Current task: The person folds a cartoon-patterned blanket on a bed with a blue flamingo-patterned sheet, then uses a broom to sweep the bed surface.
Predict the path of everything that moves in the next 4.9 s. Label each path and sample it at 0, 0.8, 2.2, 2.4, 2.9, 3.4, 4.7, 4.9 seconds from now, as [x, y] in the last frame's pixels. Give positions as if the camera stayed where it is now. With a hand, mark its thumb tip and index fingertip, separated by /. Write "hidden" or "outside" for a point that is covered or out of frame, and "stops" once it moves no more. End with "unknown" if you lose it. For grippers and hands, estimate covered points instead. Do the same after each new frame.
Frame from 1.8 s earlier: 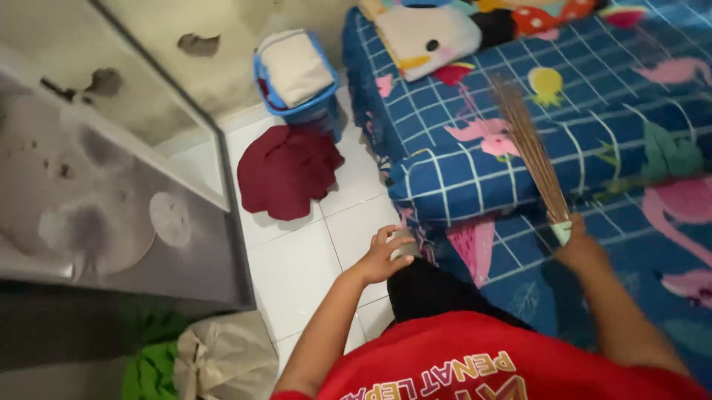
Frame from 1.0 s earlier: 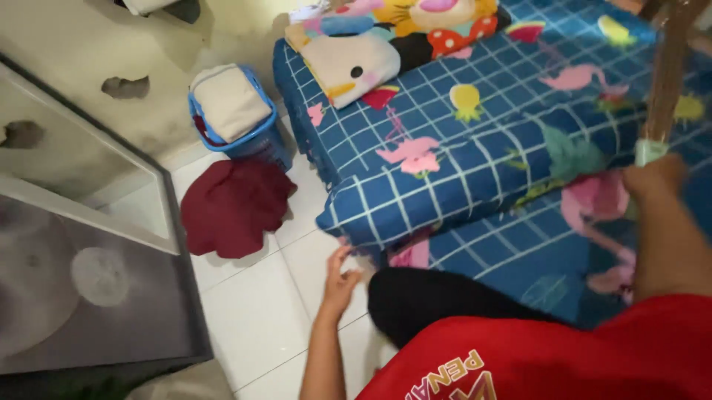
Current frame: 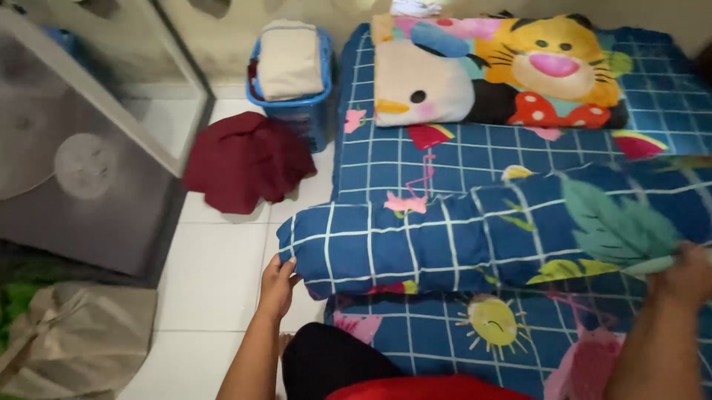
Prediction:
stick broom with pale green handle: [583, 292] [422, 264] [540, 257] [392, 254] [564, 247] [436, 249] [345, 255] [501, 198]
blue checked bolster pillow: [501, 236] [467, 233] [462, 240] stops
left hand: [292, 257]/[295, 249] [267, 285]/[264, 276] [272, 280]/[276, 282] [259, 275]/[268, 278] [263, 289]/[270, 287] [262, 293]/[267, 289] [255, 291]/[258, 291] [255, 277]/[251, 271]
right hand: [668, 249]/[666, 233] [433, 349]/[452, 332] [494, 313]/[528, 304] [418, 341]/[436, 311] [507, 291]/[540, 292] [449, 326]/[471, 303] [390, 344]/[393, 290] [482, 282]/[508, 246]

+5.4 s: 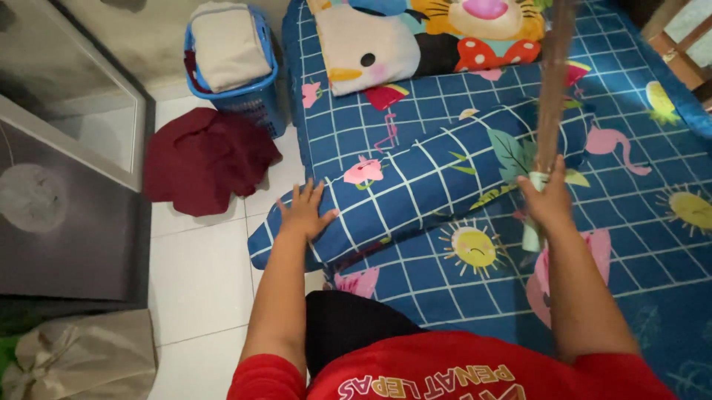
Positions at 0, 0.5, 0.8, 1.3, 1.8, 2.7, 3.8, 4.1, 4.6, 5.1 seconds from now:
stick broom with pale green handle: [550, 122] [354, 223] [384, 180] [397, 194] [399, 205] [399, 202] [510, 135] [554, 81] [511, 101] [480, 139]
blue checked bolster pillow: [428, 187] [434, 182] [429, 183] [429, 191] [429, 191] [429, 186] [429, 206] [431, 210] [440, 205] [427, 218]
left hand: [336, 209]/[322, 183] [316, 247]/[294, 221] [278, 282]/[259, 256] [249, 318]/[240, 289] [303, 266]/[301, 253] [292, 234]/[264, 227] [297, 271]/[288, 258] [270, 250]/[269, 259] [258, 236]/[260, 245] [257, 321]/[248, 312]
right hand: [518, 178]/[558, 157] [404, 270]/[400, 246] [395, 246]/[410, 214] [405, 255]/[412, 220] [429, 273]/[426, 230] [447, 262]/[444, 239] [519, 223]/[533, 191] [533, 151]/[563, 136] [511, 172]/[526, 153] [499, 215]/[514, 196]

